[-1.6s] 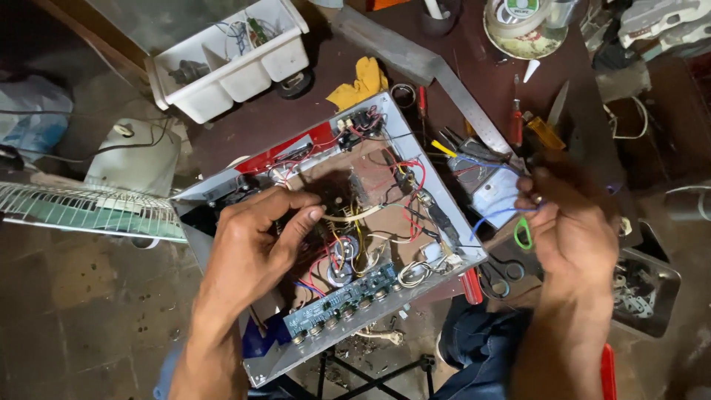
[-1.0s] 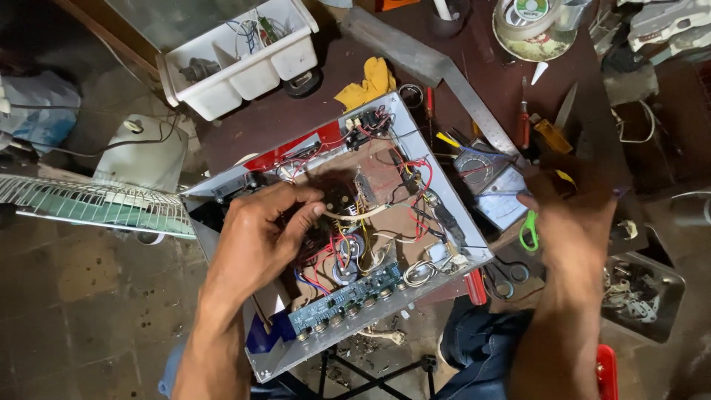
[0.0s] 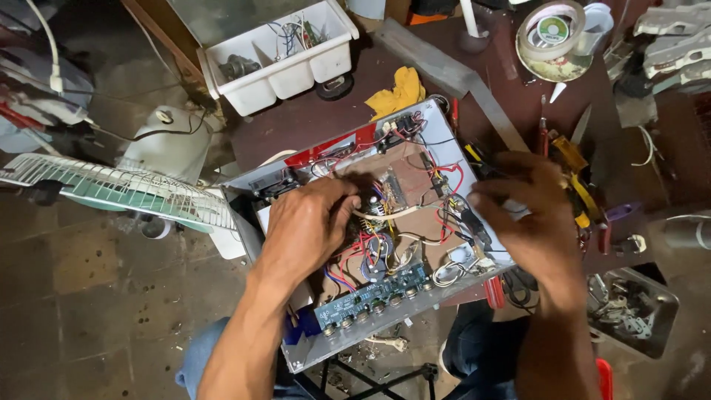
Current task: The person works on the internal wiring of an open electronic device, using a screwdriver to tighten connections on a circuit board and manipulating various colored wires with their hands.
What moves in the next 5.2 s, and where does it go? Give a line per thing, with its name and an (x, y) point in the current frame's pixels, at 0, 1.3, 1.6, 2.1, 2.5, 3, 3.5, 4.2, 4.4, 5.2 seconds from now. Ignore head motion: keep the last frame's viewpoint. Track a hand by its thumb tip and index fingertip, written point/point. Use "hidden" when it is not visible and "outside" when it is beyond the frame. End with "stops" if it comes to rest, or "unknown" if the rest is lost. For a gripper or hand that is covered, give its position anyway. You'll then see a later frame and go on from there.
thin red wire: (418, 129) (425, 152) (430, 154) (453, 153) (455, 136) (450, 159) (439, 155) (434, 138) stops
left hand: (350, 201)/(353, 199) (353, 200)/(350, 202) (355, 200)/(358, 198) (358, 200)/(359, 194) (367, 195)/(367, 189) (442, 197)/(447, 193) (422, 175)/(421, 178) (272, 129)/(269, 123) (216, 151)/(220, 149) (224, 159)/(248, 160)
right hand: (473, 199)/(476, 191) (431, 162)/(432, 165) (442, 180)/(449, 168) (487, 167)/(490, 167) (488, 152)/(504, 154) (472, 195)/(469, 196) (453, 198)/(459, 204) (468, 165)/(468, 173) (476, 155)/(476, 159) (482, 158)/(479, 158)

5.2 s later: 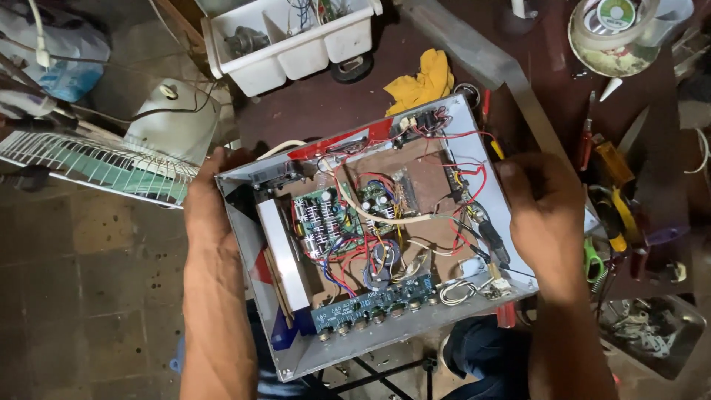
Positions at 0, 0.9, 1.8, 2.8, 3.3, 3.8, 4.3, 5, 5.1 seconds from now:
thin red wire: (461, 133) (465, 133) (476, 133) (490, 133) (483, 134) (477, 135) stops
left hand: (221, 149)/(248, 150) (232, 165)/(244, 141) (253, 159)/(259, 141) (251, 159)/(258, 141) (281, 179)/(299, 187) (441, 222)/(440, 209) (444, 217)/(453, 205) (448, 217)/(449, 201) (447, 217)/(446, 201)
right hand: (511, 168)/(508, 166) (510, 165)/(507, 164) (507, 168)/(498, 165) (538, 160)/(534, 162) (531, 165)/(528, 162) (535, 165)/(526, 164) (531, 164)/(524, 162) (528, 164)/(521, 164) (526, 164)/(518, 164)

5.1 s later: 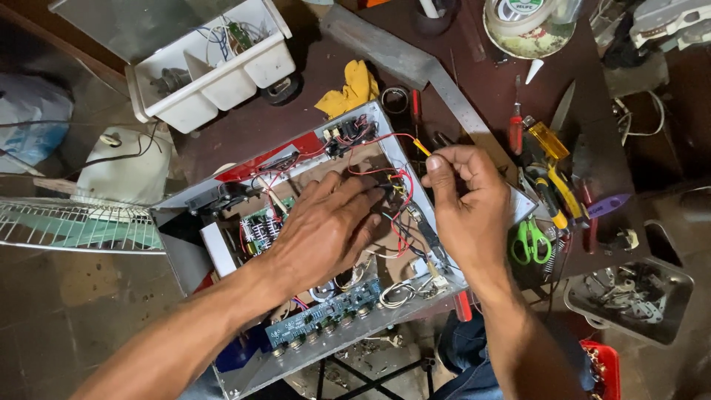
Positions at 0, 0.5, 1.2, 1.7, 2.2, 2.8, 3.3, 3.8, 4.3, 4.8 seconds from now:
left hand: (375, 220)/(376, 204) (366, 219)/(377, 199) (365, 221)/(371, 215) (362, 223)/(365, 219) (362, 221)/(365, 217) (362, 220)/(370, 211) (364, 221)/(368, 213) (364, 222)/(364, 220) (365, 223)/(365, 221) (369, 216)/(375, 207)
right hand: (436, 158)/(432, 159) (410, 226)/(406, 211) (413, 207)/(412, 206) (403, 203)/(402, 196) (401, 203)/(414, 153) (420, 226)/(393, 198) (422, 227)/(405, 204) (413, 181)/(419, 185) (411, 214)/(412, 209) (428, 225)/(416, 218)

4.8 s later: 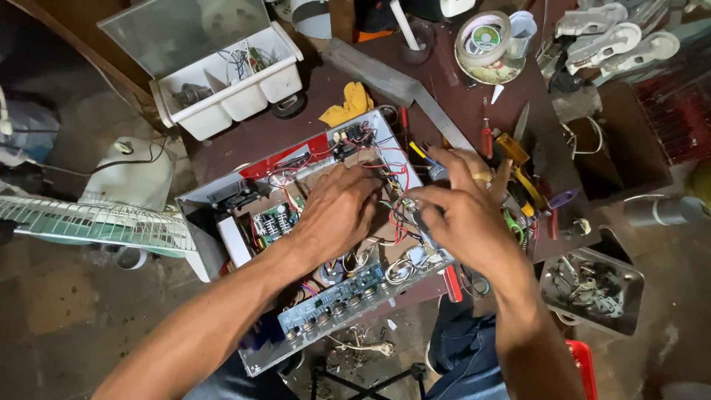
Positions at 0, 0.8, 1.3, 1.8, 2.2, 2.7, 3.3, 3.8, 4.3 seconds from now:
left hand: (372, 204)/(376, 197) (371, 205)/(373, 202) (369, 207)/(371, 201) (372, 205)/(372, 203) (371, 204)/(375, 201) (370, 202)/(377, 200) (371, 204)/(379, 196) (374, 204)/(380, 191) (371, 198)/(384, 177)
right hand: (422, 208)/(411, 204) (404, 195)/(404, 194) (408, 192)/(408, 189) (414, 202)/(401, 195) (421, 203)/(406, 197) (420, 209)/(394, 199) (429, 210)/(395, 201) (428, 218)/(396, 202) (426, 224)/(397, 186)

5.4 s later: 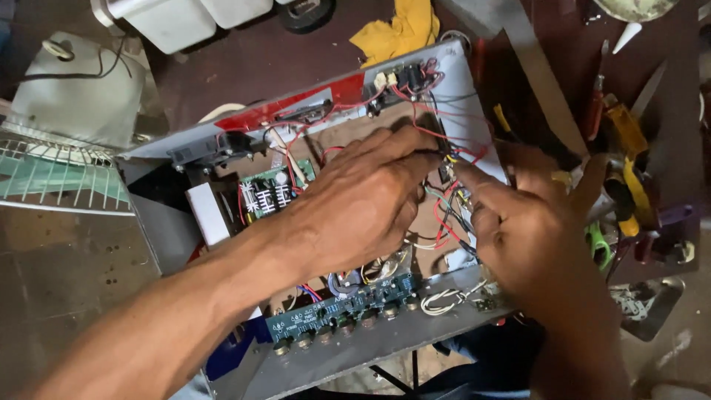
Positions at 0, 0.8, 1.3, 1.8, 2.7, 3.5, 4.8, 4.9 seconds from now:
left hand: (397, 195)/(441, 165) (417, 198)/(444, 175) (428, 196)/(446, 176) (429, 203)/(448, 178) (420, 202)/(447, 175) (433, 210)/(450, 179) (431, 201)/(457, 156) (429, 203)/(460, 152)
right hand: (487, 213)/(460, 169) (510, 205)/(469, 184) (489, 209)/(466, 177) (496, 207)/(466, 174) (490, 206)/(460, 166) (476, 232)/(459, 170) (491, 195)/(485, 173) (496, 195)/(484, 176)

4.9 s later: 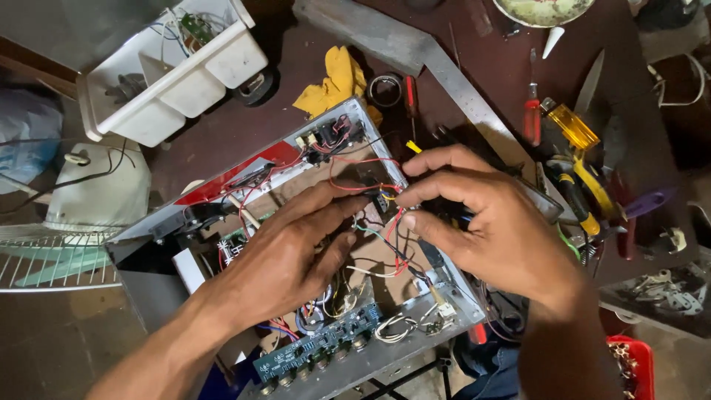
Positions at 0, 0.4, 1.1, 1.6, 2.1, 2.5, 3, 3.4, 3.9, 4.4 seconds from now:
left hand: (352, 241)/(372, 192) (357, 237)/(378, 190) (366, 249)/(384, 202) (374, 268)/(387, 229) (394, 270)/(399, 238) (378, 284)/(407, 244) (379, 285)/(410, 246) (380, 286)/(408, 244) (373, 278)/(395, 248) (386, 235)/(376, 198)
right hand: (411, 225)/(400, 209) (435, 189)/(422, 174) (437, 168)/(425, 155) (442, 165)/(431, 153) (436, 171)/(430, 166) (419, 181)/(412, 178) (411, 183)/(407, 180) (413, 182)/(409, 179) (430, 176)/(422, 172) (444, 192)/(434, 181)

